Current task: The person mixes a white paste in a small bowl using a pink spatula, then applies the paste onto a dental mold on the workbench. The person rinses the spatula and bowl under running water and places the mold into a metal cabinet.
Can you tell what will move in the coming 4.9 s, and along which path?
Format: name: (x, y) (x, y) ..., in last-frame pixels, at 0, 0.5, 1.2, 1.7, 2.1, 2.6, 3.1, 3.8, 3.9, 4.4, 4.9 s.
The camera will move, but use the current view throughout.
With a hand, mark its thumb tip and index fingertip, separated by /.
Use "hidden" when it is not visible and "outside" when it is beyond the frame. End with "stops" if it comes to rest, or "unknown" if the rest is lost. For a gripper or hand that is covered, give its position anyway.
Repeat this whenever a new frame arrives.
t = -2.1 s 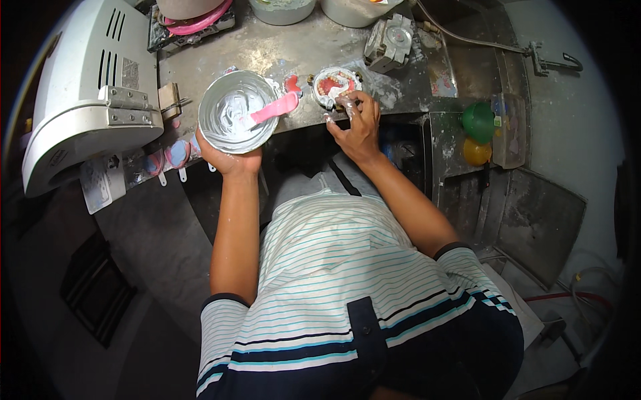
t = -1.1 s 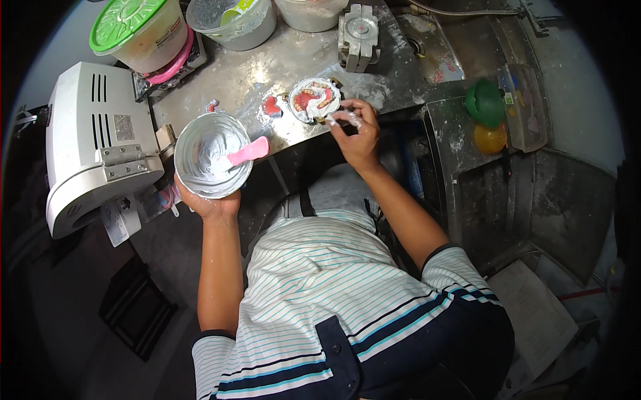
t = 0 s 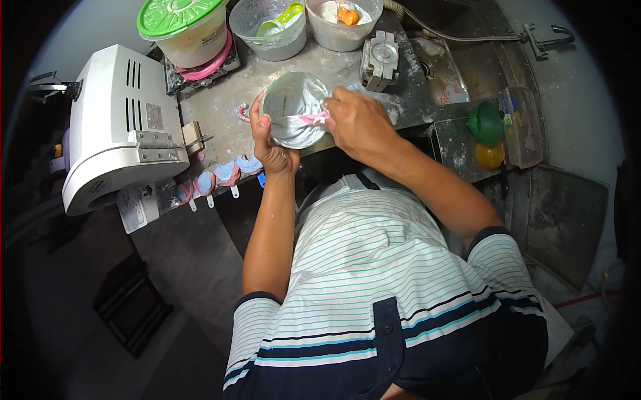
small mixing bowl of white paste: (295, 110) (293, 98) (272, 126) (270, 132) (270, 133) (273, 131) (276, 131) (295, 132) (291, 137) (289, 136) (275, 139)
pink-handled spatula: (309, 120) (307, 124) (374, 121) (370, 117) (377, 120) (375, 126) (374, 124) (325, 127) (311, 149) (307, 161) (358, 119)
left hand: (263, 117)/(265, 93) (253, 110)/(262, 80) (232, 133)/(250, 108) (232, 140)/(250, 114) (232, 140)/(250, 115) (234, 139)/(252, 114) (238, 140)/(254, 114) (270, 144)/(270, 119) (267, 149)/(264, 123) (266, 151)/(258, 130) (246, 160)/(251, 138)
right hand: (328, 118)/(333, 109) (324, 128)/(329, 124) (379, 134)/(383, 132) (377, 132)/(382, 124) (385, 136)/(387, 132) (384, 139)/(386, 141) (383, 137)/(386, 139) (339, 145)/(337, 137) (333, 153)/(331, 146) (323, 160)/(327, 168) (370, 123)/(370, 129)

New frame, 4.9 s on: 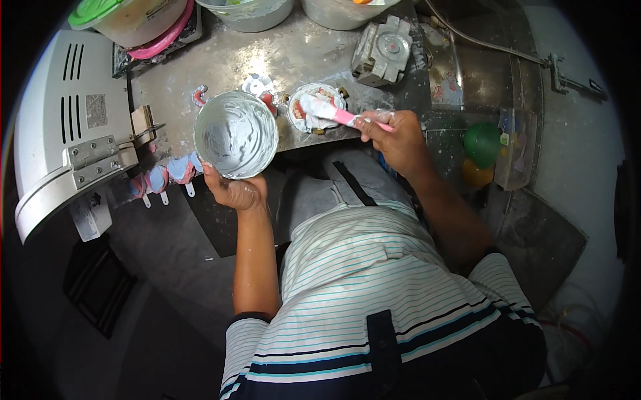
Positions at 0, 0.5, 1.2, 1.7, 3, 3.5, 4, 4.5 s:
small mixing bowl of white paste: (236, 135) (242, 139) (236, 143) (240, 142) (244, 147) (232, 142) stops
pink-handled spatula: (342, 117) (330, 99) (329, 107) (331, 116) (273, 152) (324, 142) (343, 102) (329, 110)
left hand: (201, 164)/(208, 131) (211, 172)/(209, 137) (207, 179)/(208, 142) (207, 175)/(208, 138) (205, 173)/(211, 111) (193, 167)/(202, 126) (189, 167)/(204, 130) (187, 166)/(203, 131)
right hand: (355, 127)/(354, 131) (351, 107)/(361, 113) (346, 120)/(344, 110) (352, 138)/(349, 124) (301, 163)/(289, 150) (348, 148)/(347, 143) (365, 118)/(365, 109) (346, 126)/(345, 115)

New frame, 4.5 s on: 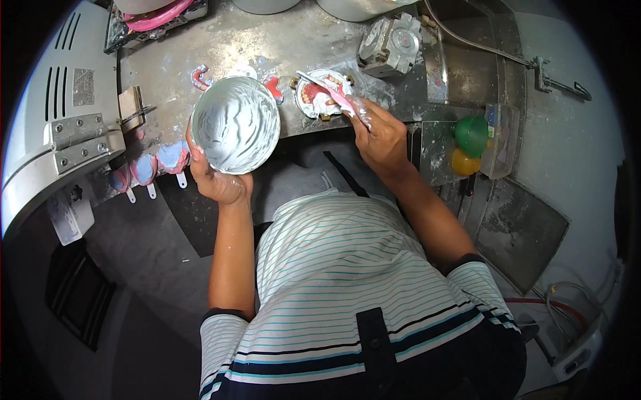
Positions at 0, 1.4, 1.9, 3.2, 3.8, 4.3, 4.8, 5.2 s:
small mixing bowl of white paste: (235, 126) (270, 135) (257, 140) (269, 157) (241, 178) (234, 177) (227, 177) (220, 180)
pink-handled spatula: (338, 97) (294, 159) (317, 145) (300, 164) (273, 175) (266, 173) (258, 172) (254, 176)
left hand: (186, 150)/(203, 113) (227, 158)/(232, 111) (216, 169)/(221, 127) (220, 179)/(238, 140) (203, 208)/(211, 172) unknown
right hand: (354, 113)/(353, 102) (317, 166)/(311, 153) (347, 146)/(338, 136) (357, 143)/(345, 108) (322, 86)/(291, 68) (336, 83)/(310, 60) (337, 89)/(316, 63) (352, 85)/(338, 54)

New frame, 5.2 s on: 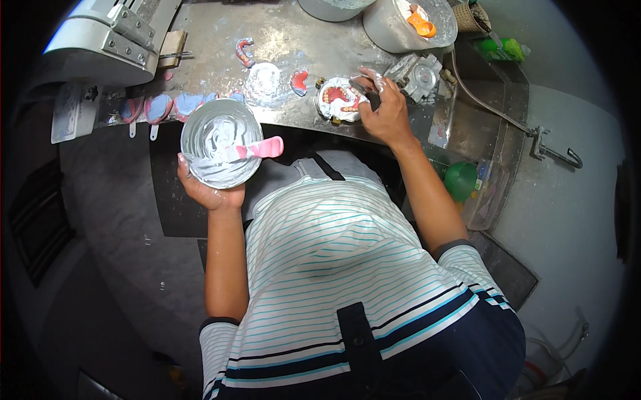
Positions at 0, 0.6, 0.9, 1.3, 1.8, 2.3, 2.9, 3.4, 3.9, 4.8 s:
small mixing bowl of white paste: (221, 143) (219, 137) (221, 134) (249, 115) (244, 116) (240, 117) (238, 117) (238, 120) (245, 118) (260, 103)
pink-handled spatula: (252, 151) (248, 146) (251, 143) (280, 127) (273, 128) (267, 129) (264, 129) (265, 130) (275, 128) (292, 143)
left hand: (177, 157)/(200, 125) (173, 147)/(200, 115) (175, 141)/(202, 111) (202, 122)/(225, 95) unknown
right hand: (365, 102)/(363, 71) (356, 115)/(356, 80) (357, 117)/(360, 83) (335, 115)/(345, 92) (323, 151)/(324, 110) (319, 145)/(331, 102) (317, 141)/(321, 96) (327, 144)/(321, 104) (332, 144)/(337, 104) (320, 149)/(316, 147)

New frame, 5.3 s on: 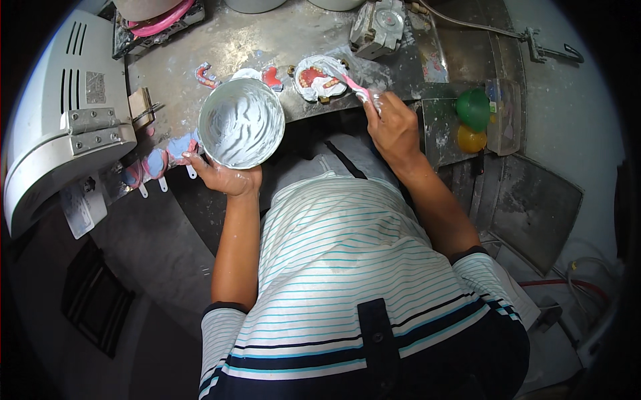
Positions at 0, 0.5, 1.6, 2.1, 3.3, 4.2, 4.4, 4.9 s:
small mixing bowl of white paste: (241, 124) (238, 125) (239, 125) (267, 108) (232, 135) (252, 120) stops
pink-handled spatula: (354, 86) (356, 89) (353, 90) (298, 145) (266, 123) (279, 128) (273, 126) (269, 133)
left hand: (180, 155)/(213, 110) (179, 153)/(209, 111) (184, 148)/(209, 112) (216, 124)/(238, 93) (193, 169)/(200, 129) (212, 153)/(215, 114) (214, 153)/(214, 112) (211, 151)/(218, 110)
right hand: (369, 101)/(373, 97) (367, 106)/(369, 102) (366, 105)/(369, 103) (317, 159)/(324, 131) (329, 86)/(327, 51) (297, 126)/(296, 103) (301, 122)/(288, 108) (296, 128)/(284, 119)

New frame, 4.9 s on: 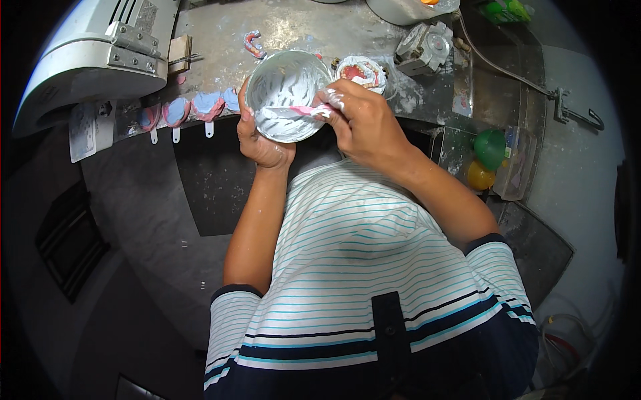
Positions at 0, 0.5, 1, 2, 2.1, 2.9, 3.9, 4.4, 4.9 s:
small mixing bowl of white paste: (289, 96) (268, 98) (272, 98) (279, 99) (274, 100) (258, 116) (269, 123) (254, 134) (322, 59)
pink-handled spatula: (302, 110) (403, 81) (393, 85) (303, 122) (299, 123) (286, 132) (300, 135) (283, 148) (350, 106)
left hand: (240, 111)/(257, 76) (222, 112)/(242, 82) unknown
right hand: (329, 113)/(320, 101) (418, 91)/(418, 86) (406, 97)/(407, 90) (381, 100)/(392, 80) (390, 94)/(401, 76) (377, 88)/(382, 62) (379, 86)/(376, 60) (546, 100)/(556, 104) (543, 105)/(559, 115)

